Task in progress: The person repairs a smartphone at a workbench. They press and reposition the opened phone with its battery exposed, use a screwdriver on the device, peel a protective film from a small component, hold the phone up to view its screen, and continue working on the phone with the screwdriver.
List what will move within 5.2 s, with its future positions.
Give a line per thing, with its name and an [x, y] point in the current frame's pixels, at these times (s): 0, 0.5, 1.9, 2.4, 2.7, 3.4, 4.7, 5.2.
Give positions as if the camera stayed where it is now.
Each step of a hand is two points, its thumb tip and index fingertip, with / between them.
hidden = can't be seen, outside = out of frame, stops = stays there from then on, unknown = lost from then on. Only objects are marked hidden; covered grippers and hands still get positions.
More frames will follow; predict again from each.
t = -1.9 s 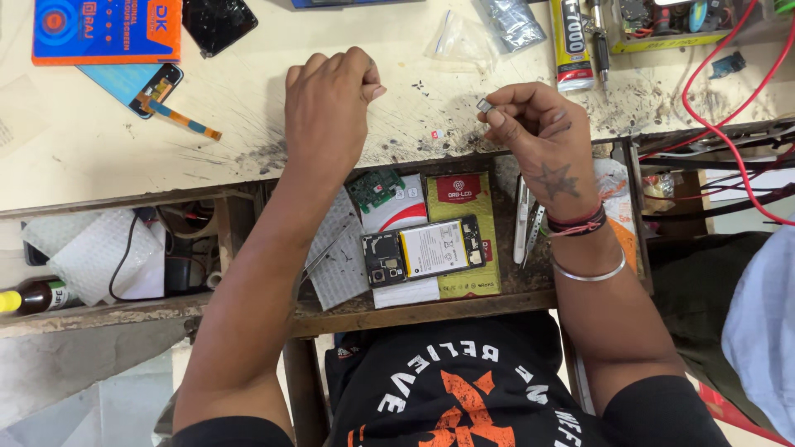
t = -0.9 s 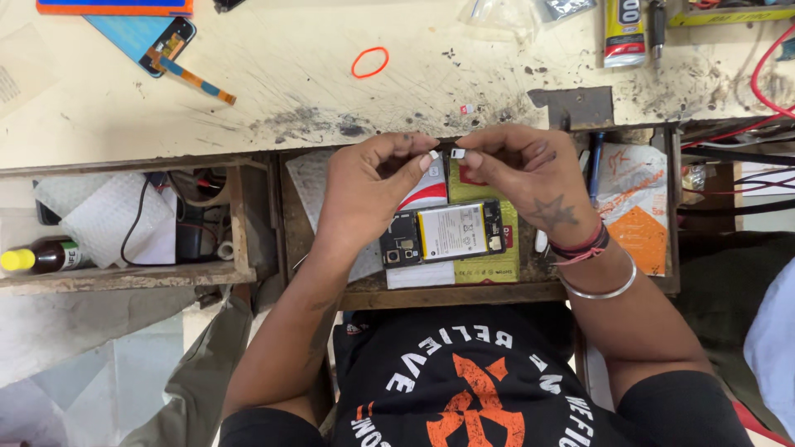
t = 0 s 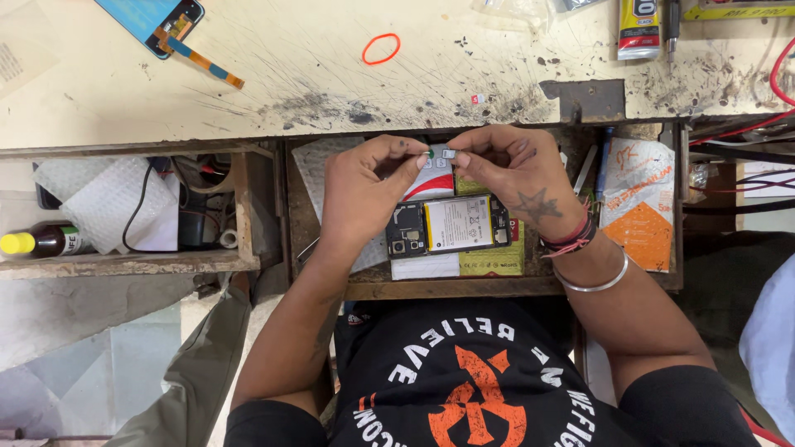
small SIM tray: [448, 154] [446, 161] [439, 158] [439, 152] [442, 149] [513, 100] [511, 194] [511, 199]
red and white SIM card: [478, 99] [478, 99] [478, 99] [478, 99] [478, 99] hidden [506, 196] [501, 202]
left hand: [422, 159]/[421, 147] [430, 168]/[434, 151] [435, 165]/[434, 150] [433, 164]/[432, 144] [435, 164]/[431, 145] [473, 129]/[472, 85] [487, 201]/[499, 181] [478, 211]/[504, 194]
right hand: [461, 158]/[453, 147] [455, 165]/[447, 153] [451, 168]/[448, 156] [451, 166]/[450, 152] [449, 165]/[448, 157] [522, 108]/[530, 95] [511, 201]/[520, 194] [516, 212]/[519, 201]

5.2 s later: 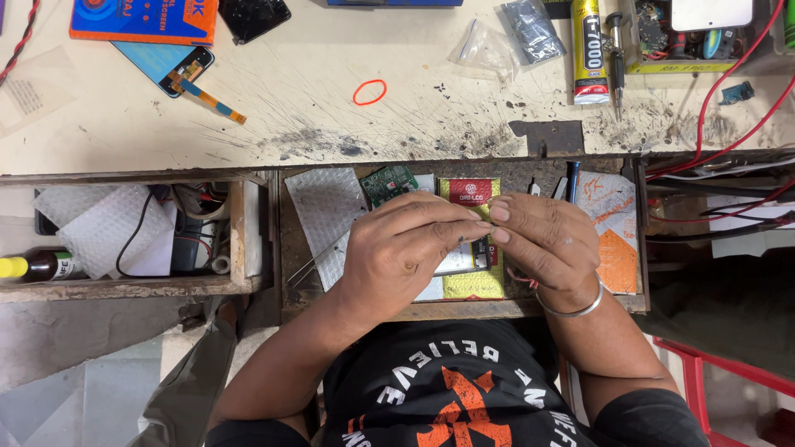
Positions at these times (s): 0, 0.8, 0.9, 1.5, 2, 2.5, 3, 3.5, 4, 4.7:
small SIM tray: [489, 227] [478, 241] [476, 242] [471, 246] [462, 213] [455, 200] [454, 194] [451, 194] [451, 194] [488, 170]
red and white SIM card: [480, 230] [475, 238] [474, 239] [470, 246] [461, 214] hidden hidden hidden hidden hidden
left hand: [459, 238]/[482, 222] [466, 241]/[469, 233] [465, 242]/[468, 234] [461, 250]/[466, 235] [454, 217]/[454, 198] [448, 208]/[448, 186] [447, 204]/[446, 178] [446, 203]/[444, 181] [447, 200]/[441, 181] [452, 286]/[451, 222]
right hand: [494, 240]/[496, 229] [481, 244]/[481, 248] [479, 244]/[482, 250] [472, 251]/[475, 257] [484, 212]/[478, 190] [462, 203]/[457, 191] [460, 199]/[458, 186] [458, 200]/[457, 188] [457, 201]/[461, 173] [496, 173]/[509, 157]

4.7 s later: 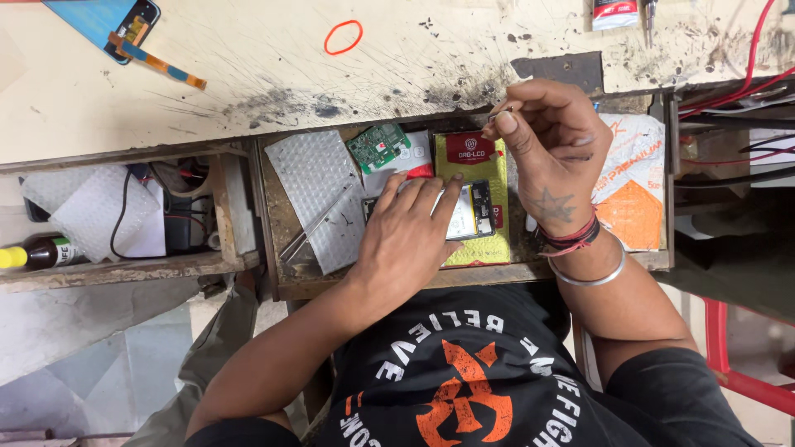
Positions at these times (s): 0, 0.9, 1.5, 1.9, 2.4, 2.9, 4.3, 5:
small SIM tray: [492, 117] [528, 157] [501, 198] [495, 198] hidden hidden hidden hidden
left hand: [458, 247]/[454, 178] [463, 223]/[438, 150] [486, 220]/[443, 170] [489, 223]/[450, 176] [491, 225]/[452, 173] [489, 220]/[452, 166] [425, 258]/[404, 171] [421, 252]/[400, 173]
right hand: [501, 120]/[517, 99] [537, 158]/[554, 143] [515, 203]/[524, 192] [509, 203]/[518, 189] [509, 196]/[518, 184] [491, 208]/[502, 181] [516, 212]/[524, 176] [501, 207]/[514, 174]

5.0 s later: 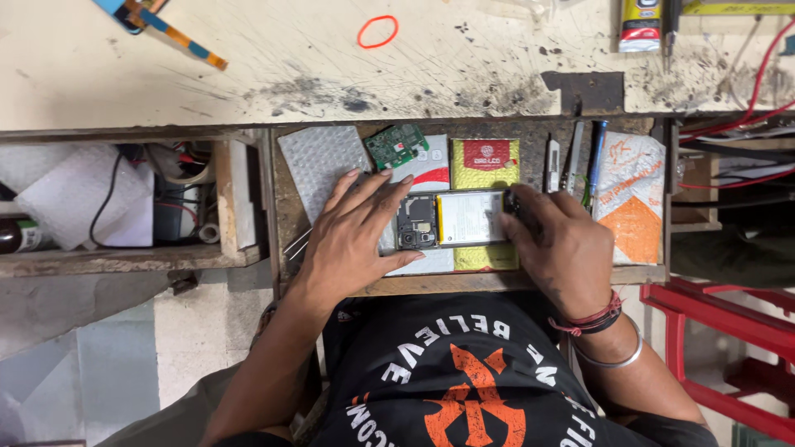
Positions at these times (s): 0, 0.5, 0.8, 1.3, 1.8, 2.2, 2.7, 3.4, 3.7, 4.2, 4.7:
blue precision screwdriver: [596, 161] [596, 161] [588, 157] [619, 171] [642, 68] outside outside [517, 124] [496, 137] [489, 141] [488, 148]
left hand: [421, 257]/[407, 177] [419, 256]/[406, 188] [421, 253]/[408, 181] [426, 253]/[412, 181] [426, 252]/[413, 182] [428, 254]/[416, 184] [430, 255]/[418, 187] [439, 187]/[430, 148] [436, 182]/[430, 167] [430, 180]/[423, 174] [428, 179]/[421, 175]
right hand: [504, 217]/[519, 186] [590, 184]/[612, 170] [587, 182]/[601, 170] [600, 193]/[599, 176] [613, 73]/[631, 64] [533, 4]/outside [527, 11]/outside [503, 130]/[516, 117] [483, 144]/[496, 132] [478, 148]/[491, 136] [473, 157]/[485, 146]

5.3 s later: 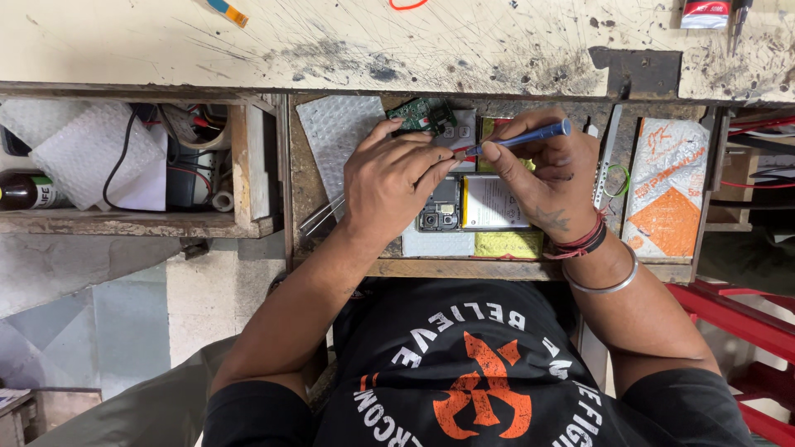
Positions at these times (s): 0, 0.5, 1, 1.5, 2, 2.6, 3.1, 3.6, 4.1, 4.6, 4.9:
blue precision screwdriver: [518, 139] [518, 136] [482, 173] [480, 182] [447, 200] [445, 198] [442, 197] [454, 189] stops
left hand: [454, 161]/[443, 154] [440, 153]/[440, 146] [435, 163]/[436, 153] [437, 169]/[436, 160] [440, 169]/[439, 161] [445, 166]/[442, 164] [444, 153]/[437, 152] [431, 149]/[430, 142] [431, 150]/[430, 145] [428, 147]/[426, 142] [430, 147]/[426, 140]
right hand: [491, 148]/[507, 136] [511, 136]/[509, 130] [474, 180]/[496, 135] [469, 192]/[488, 153] [453, 212]/[446, 182] [466, 212]/[442, 204] [451, 205]/[443, 181] [446, 199]/[446, 166] [445, 201]/[445, 172] [448, 203]/[440, 181] [445, 198]/[438, 173]

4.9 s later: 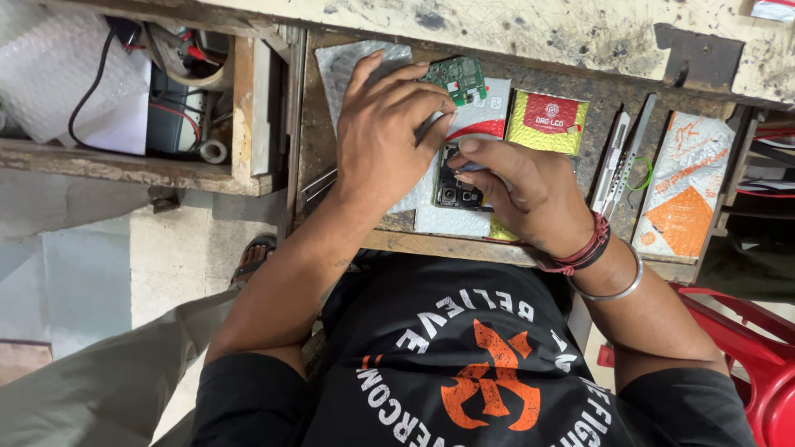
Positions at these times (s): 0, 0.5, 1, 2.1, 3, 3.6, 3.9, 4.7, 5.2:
blue precision screwdriver: [470, 166] [551, 120] [547, 125] [498, 144] [461, 142] [463, 140] [464, 138] [468, 139] [542, 121]
left hand: [449, 116]/[446, 107] [463, 135]/[455, 128] [466, 138]/[458, 132] [443, 116]/[453, 101] [431, 105]/[449, 86] [420, 95]/[436, 71] [449, 210]/[431, 93] [457, 221]/[423, 102] [455, 219]/[432, 108]
right hand: [462, 174]/[464, 144] [517, 130]/[594, 96] [516, 131]/[589, 99] [481, 151]/[517, 106] [454, 149]/[450, 115] [456, 152]/[454, 109] [459, 154]/[456, 106] [457, 148]/[463, 109] [509, 127]/[587, 79]

